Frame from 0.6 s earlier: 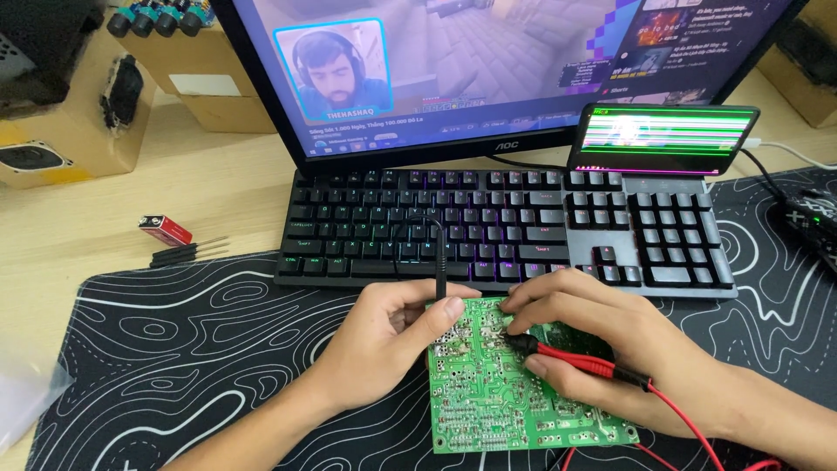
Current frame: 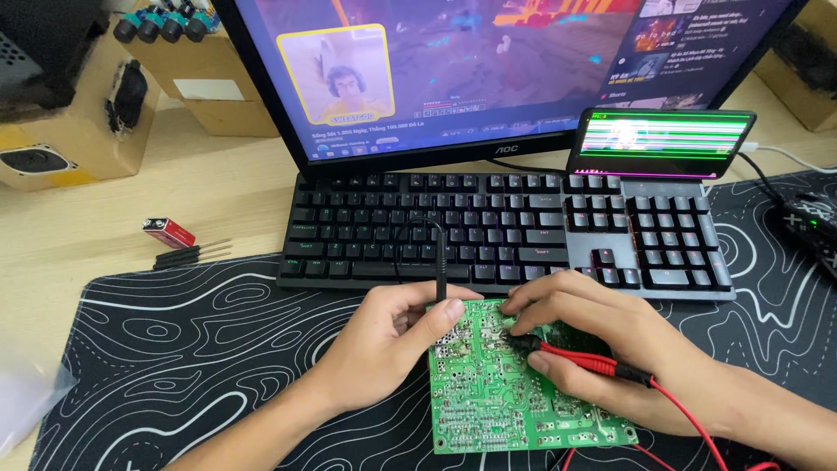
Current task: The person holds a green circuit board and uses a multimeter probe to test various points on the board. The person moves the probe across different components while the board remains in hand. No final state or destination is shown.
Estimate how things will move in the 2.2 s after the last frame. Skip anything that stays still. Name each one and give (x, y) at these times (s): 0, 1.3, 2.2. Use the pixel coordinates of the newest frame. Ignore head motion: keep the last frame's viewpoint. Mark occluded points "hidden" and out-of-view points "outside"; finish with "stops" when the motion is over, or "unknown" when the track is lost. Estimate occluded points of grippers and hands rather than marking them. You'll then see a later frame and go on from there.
red multimeter probe: (581, 361) (568, 349) (570, 349)

